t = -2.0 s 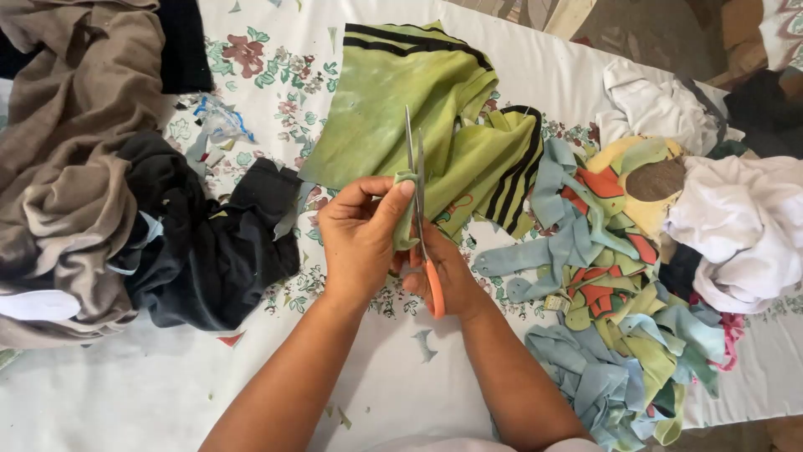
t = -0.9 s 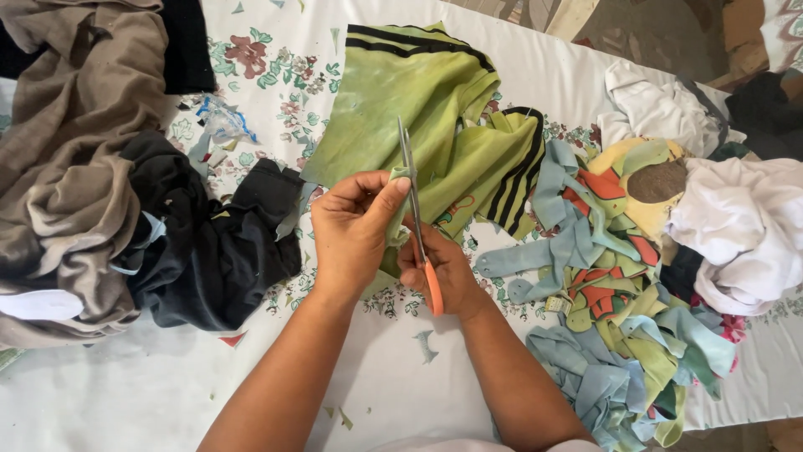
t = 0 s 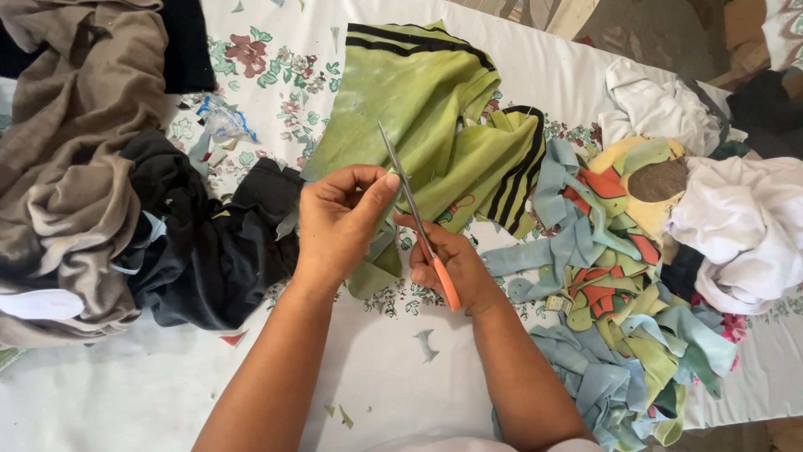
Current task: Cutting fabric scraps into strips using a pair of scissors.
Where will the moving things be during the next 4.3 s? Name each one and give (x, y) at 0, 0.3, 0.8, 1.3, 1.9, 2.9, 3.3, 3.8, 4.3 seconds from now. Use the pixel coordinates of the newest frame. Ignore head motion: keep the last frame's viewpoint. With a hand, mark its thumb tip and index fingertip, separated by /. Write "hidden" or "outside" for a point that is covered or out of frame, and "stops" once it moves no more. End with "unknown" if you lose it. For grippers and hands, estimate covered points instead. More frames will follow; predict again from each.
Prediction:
orange-handled scissors: (422, 232) (422, 233) (420, 233) (423, 230) (498, 198) (496, 191) (498, 204) (484, 213) (470, 209)
green fabric strips: (380, 245) (379, 245) (377, 245) (378, 243) (415, 258) (424, 246) (420, 246) (413, 249) (410, 245)
left hand: (392, 181)/(392, 182) (385, 177)/(387, 179) (380, 177)/(381, 181) (380, 177)/(381, 180) (437, 224)/(429, 235) (436, 224)/(440, 223) (432, 220)/(432, 218) (426, 218)/(412, 190) (423, 232)/(415, 180)
right hand: (407, 278)/(397, 217) (411, 282)/(398, 220) (410, 282)/(400, 223) (410, 273)/(401, 224) (449, 235)/(465, 184) (448, 224)/(468, 176) (446, 225)/(470, 183) (441, 230)/(458, 194) (431, 230)/(450, 189)

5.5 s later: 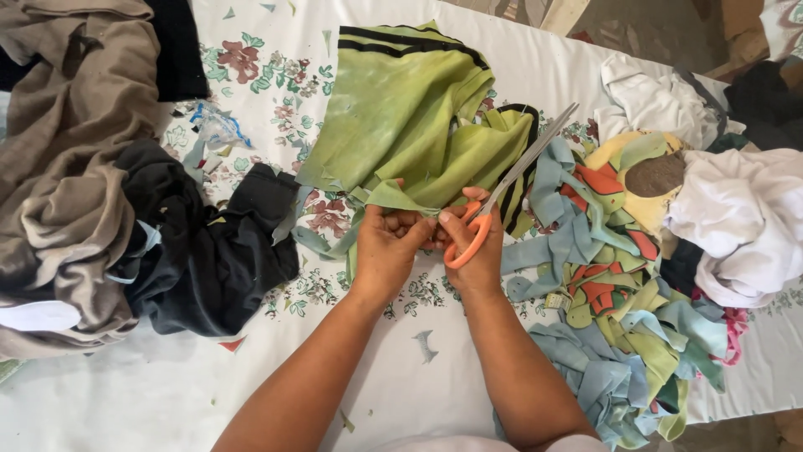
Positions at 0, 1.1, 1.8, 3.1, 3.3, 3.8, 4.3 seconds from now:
orange-handled scissors: (492, 200) (422, 230) (412, 240) (407, 237) (409, 237) (404, 241) (408, 236)
green fabric strips: (395, 201) (340, 164) (316, 162) (332, 165) (335, 164) (360, 237) (374, 227)
left hand: (428, 221)/(401, 185) (371, 182)/(313, 131) (355, 175)/(288, 130) (378, 183)/(349, 156) (381, 186)/(368, 196) (370, 190)/(344, 155) (378, 187)/(373, 171)
right hand: (446, 216)/(466, 192) (419, 272)/(394, 216) (406, 298)/(379, 224) (405, 277)/(399, 266) (405, 274)/(398, 262) (401, 284)/(396, 268) (406, 276)/(395, 259)

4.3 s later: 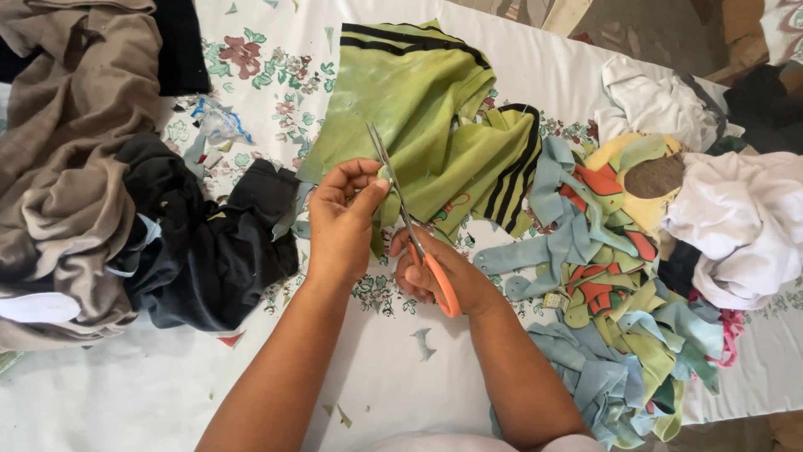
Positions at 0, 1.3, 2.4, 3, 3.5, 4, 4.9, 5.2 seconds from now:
orange-handled scissors: (410, 232) (405, 229) (482, 211) (490, 205) (488, 205) (480, 205) (471, 202) (499, 187)
green fabric strips: (376, 223) (381, 232) (407, 231) (411, 234) (421, 238) (417, 232) (412, 213) (413, 239)
left hand: (381, 184)/(377, 168) (374, 182)/(378, 181) (416, 213)/(415, 208) (421, 220)/(421, 212) (431, 229)/(433, 232) (425, 217)/(423, 213) (394, 188)/(403, 188) (356, 176)/(358, 177)
right hand: (409, 272)/(397, 256) (381, 263)/(413, 242) (424, 225)/(453, 194) (437, 217)/(460, 193) (441, 216)/(460, 193) (426, 221)/(450, 200) (429, 231)/(439, 202) (471, 216)/(472, 189)

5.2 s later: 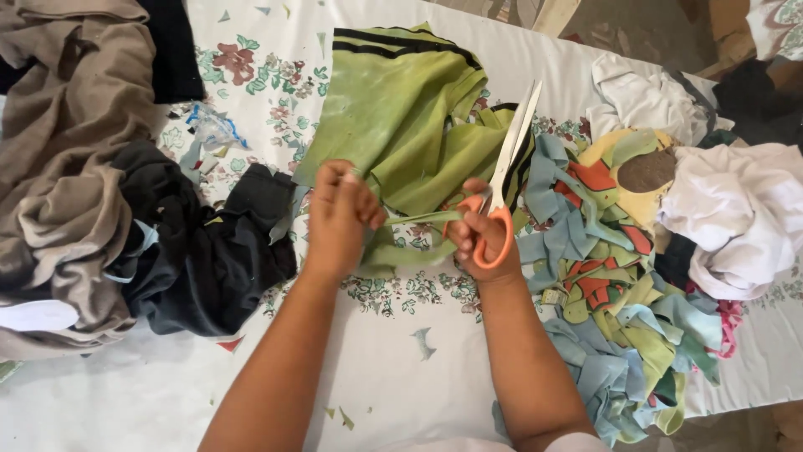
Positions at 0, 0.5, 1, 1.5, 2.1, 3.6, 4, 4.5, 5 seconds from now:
orange-handled scissors: (497, 186) (498, 189) (478, 190) (503, 151) (510, 167) (506, 178) (509, 176) (518, 168) (510, 171)
green garment with black stripes: (415, 122) (415, 122) (415, 122) (415, 122) (424, 123) (426, 132) stops
green fabric strips: (412, 239) (443, 222) (453, 217) (461, 199) (487, 202) (599, 219) stops
left hand: (355, 177)/(356, 177) (422, 214)/(428, 219) (407, 197)/(419, 198) (433, 219)/(387, 156) (410, 198)/(406, 190) (402, 197)/(366, 166) (409, 196)/(401, 193) (440, 235)/(449, 209) (432, 229)/(446, 197)
right hand: (469, 215)/(470, 188) (461, 211)/(469, 182) (451, 217)/(450, 202) (456, 183)/(470, 153) (472, 202)/(485, 172) (508, 209)/(513, 170) (501, 206)/(514, 168) (491, 193)/(524, 155) (485, 199)/(512, 146)

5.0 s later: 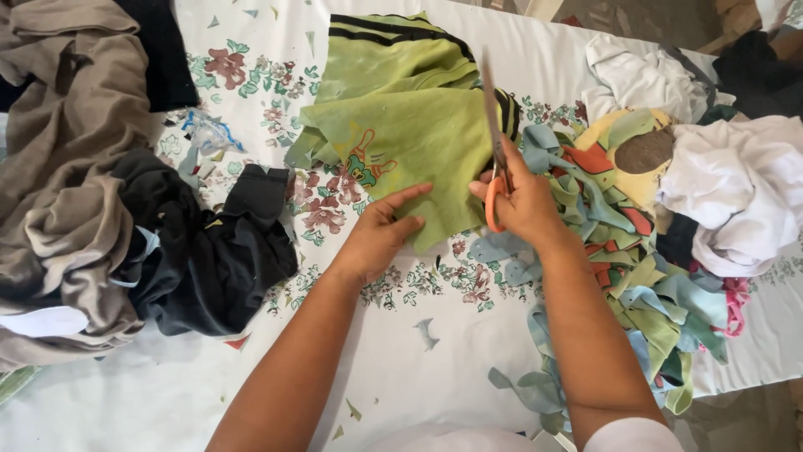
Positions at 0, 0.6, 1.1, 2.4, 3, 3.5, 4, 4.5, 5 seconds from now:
orange-handled scissors: (498, 158) (482, 161) (470, 209) (460, 235) (466, 234) (453, 240) (453, 240) (453, 229) (454, 229)
green garment with black stripes: (412, 128) (408, 121) (404, 121) (407, 111) (404, 106) stops
left hand: (422, 222)/(434, 189) (391, 205)/(405, 168) (376, 190)/(375, 149) (387, 187)/(347, 121) (387, 182)/(365, 132) (374, 180)/(348, 129) (355, 182)/(345, 125) (378, 218)/(353, 122) (378, 216)/(346, 120)
right hand: (475, 188)/(499, 133) (472, 194)/(477, 157) (478, 243)/(468, 194) (483, 268)/(458, 254) (489, 262)/(460, 253) (480, 270)/(448, 260) (480, 268)/(448, 260) (461, 268)/(444, 245) (459, 265)/(448, 245)

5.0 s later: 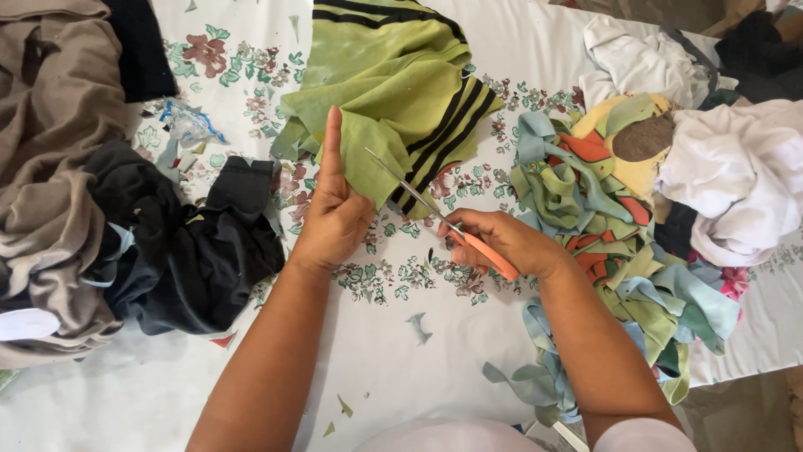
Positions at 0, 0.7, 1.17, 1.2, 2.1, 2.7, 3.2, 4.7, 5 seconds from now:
left hand: (367, 211)/(331, 112) (365, 182)/(308, 107) (374, 184)/(313, 104) (375, 185)/(315, 104) (379, 189)/(307, 103) (393, 189)/(321, 106) (388, 193)/(314, 107) (369, 173)/(342, 119) (371, 182)/(324, 112)

